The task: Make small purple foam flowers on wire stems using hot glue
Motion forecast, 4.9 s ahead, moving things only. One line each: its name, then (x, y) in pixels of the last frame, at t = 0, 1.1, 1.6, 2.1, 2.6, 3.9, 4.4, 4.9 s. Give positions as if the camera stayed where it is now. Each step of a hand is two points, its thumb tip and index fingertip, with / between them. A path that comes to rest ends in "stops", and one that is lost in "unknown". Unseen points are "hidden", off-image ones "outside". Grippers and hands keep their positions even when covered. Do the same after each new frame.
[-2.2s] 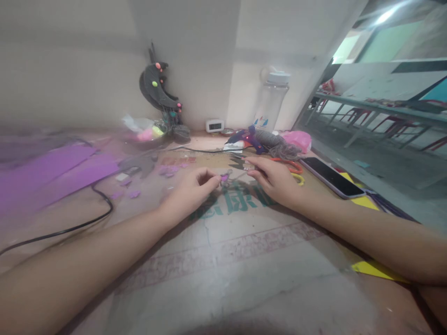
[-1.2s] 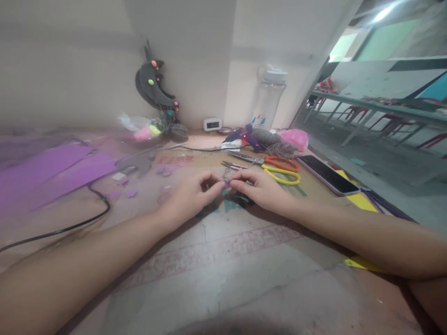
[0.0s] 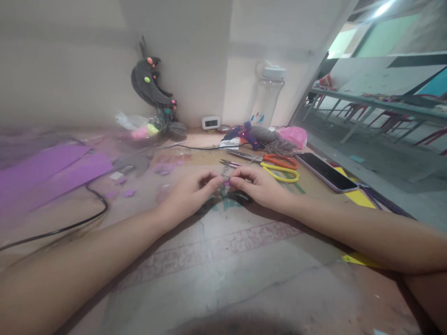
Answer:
left hand: (225, 179)/(222, 191) (224, 180)/(221, 193) (218, 179)/(224, 181) (225, 183)/(225, 184) (227, 190)/(224, 187) (223, 182)/(221, 191) (220, 177)/(218, 187) (220, 176)/(218, 184)
right hand: (229, 180)/(231, 188) (229, 181)/(229, 187) (228, 181)/(229, 186) (228, 181)/(230, 187) (228, 186)/(228, 190) (228, 182)/(230, 188) (253, 149)/(250, 147) (241, 143)/(244, 138)

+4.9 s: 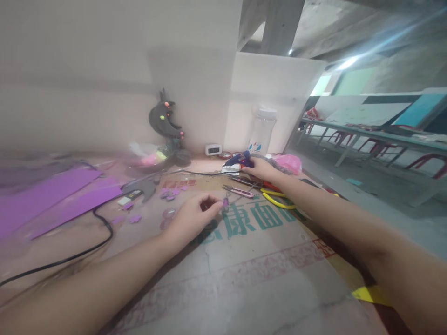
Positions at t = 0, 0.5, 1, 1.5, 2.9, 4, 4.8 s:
small purple foam flower on wire stem: (226, 203) (222, 199) (217, 192) stops
blue hot glue gun: (240, 160) (251, 157) (257, 194) (253, 200) (252, 201) (251, 197) (243, 158)
left hand: (223, 202)/(222, 210) (220, 198)/(218, 205) (215, 194)/(213, 200) stops
right hand: (242, 169)/(244, 165) (245, 168)/(245, 167) (246, 203)/(252, 201) (244, 207)/(250, 205) (244, 210)/(250, 207) (243, 204)/(251, 202) (242, 164)/(245, 160)

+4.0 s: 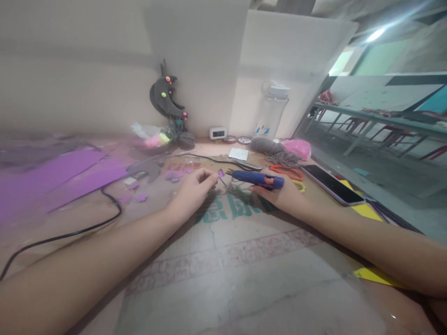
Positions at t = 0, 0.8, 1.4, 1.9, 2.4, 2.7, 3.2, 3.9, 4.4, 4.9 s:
small purple foam flower on wire stem: (221, 174) (222, 175) (222, 175) (230, 182) (229, 185) (226, 181) (225, 180) (226, 182) (228, 183) (230, 181)
blue hot glue gun: (258, 180) (250, 141) stops
left hand: (219, 175)/(216, 182) (220, 176)/(217, 183) (221, 176)/(217, 183) (228, 182)/(224, 189) (230, 184)/(226, 193) (226, 179)/(222, 187) (225, 178)/(222, 186) (226, 180)/(223, 188) (228, 182)/(224, 191) (230, 182)/(227, 191)
right hand: (249, 187)/(257, 186) (248, 148)/(251, 144) (240, 165)/(236, 159) (231, 180)/(233, 187) (232, 181)/(232, 189) (228, 192)/(224, 178) (232, 183)/(233, 187) stops

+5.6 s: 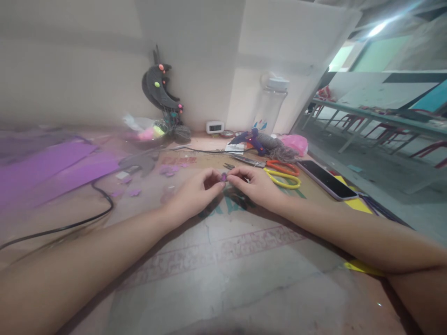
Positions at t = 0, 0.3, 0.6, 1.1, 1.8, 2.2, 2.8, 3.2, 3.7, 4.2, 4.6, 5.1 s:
left hand: (225, 184)/(222, 186) (224, 186)/(222, 184) (222, 181)/(223, 178) (224, 180)/(225, 184) (222, 174)/(221, 186) (224, 182)/(222, 183) (226, 186)/(224, 181) (218, 174)/(219, 178) (221, 173)/(217, 182) (224, 176)/(220, 186) stops

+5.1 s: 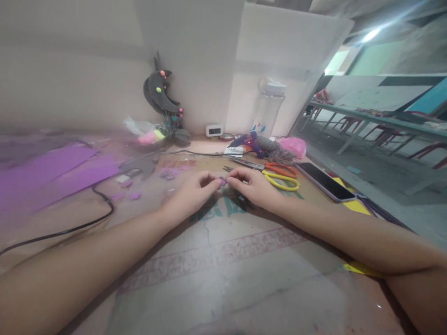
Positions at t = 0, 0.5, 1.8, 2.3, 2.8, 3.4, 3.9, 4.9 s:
small purple foam flower on wire stem: (222, 182) (223, 184) (220, 179) (220, 179) (212, 169) (217, 176) stops
small pink-handled snips: (228, 169) (228, 169) (235, 172) (239, 162) (227, 183) (230, 175) (229, 177) (233, 163)
left hand: (223, 180)/(219, 189) (224, 180)/(220, 190) (221, 177)/(217, 186) (221, 178)/(218, 185) (212, 168)/(210, 175) (217, 173)/(214, 182) (218, 176)/(215, 186) (220, 176)/(218, 184)
right hand: (226, 180)/(226, 184) (226, 178)/(227, 184) (237, 173)/(235, 168) (248, 167)/(238, 163) (229, 188)/(224, 186) (232, 179)/(227, 174) (232, 180)/(226, 174) (238, 169)/(231, 162)

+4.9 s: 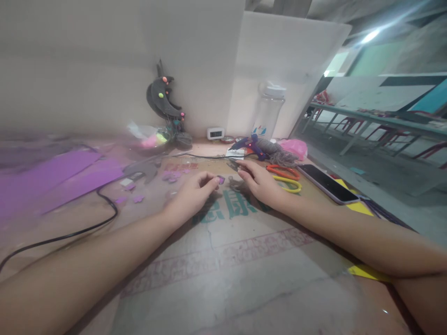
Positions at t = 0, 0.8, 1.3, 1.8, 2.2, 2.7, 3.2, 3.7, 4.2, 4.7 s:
small purple foam flower on wire stem: (221, 180) (228, 187) (228, 185) (228, 183) (228, 181) (228, 184) (228, 182) (227, 182) (227, 185) (227, 187)
small pink-handled snips: (235, 166) (228, 176) stops
left hand: (221, 179)/(220, 186) (226, 186)/(227, 195) (226, 186)/(226, 193) (226, 185)/(226, 193) (226, 182)/(223, 195) (226, 181)/(223, 194) (226, 185)/(226, 189) (226, 184)/(225, 188) (228, 183)/(220, 197) (227, 185)/(220, 195)
right hand: (239, 172)/(233, 165) (230, 186)/(229, 189) (232, 182)/(231, 187) (232, 183)/(229, 185) (233, 182)/(232, 184) (232, 186)/(231, 188) (232, 184)/(231, 185) (232, 183)/(231, 185) (233, 188)/(232, 189) (231, 191)/(230, 192)

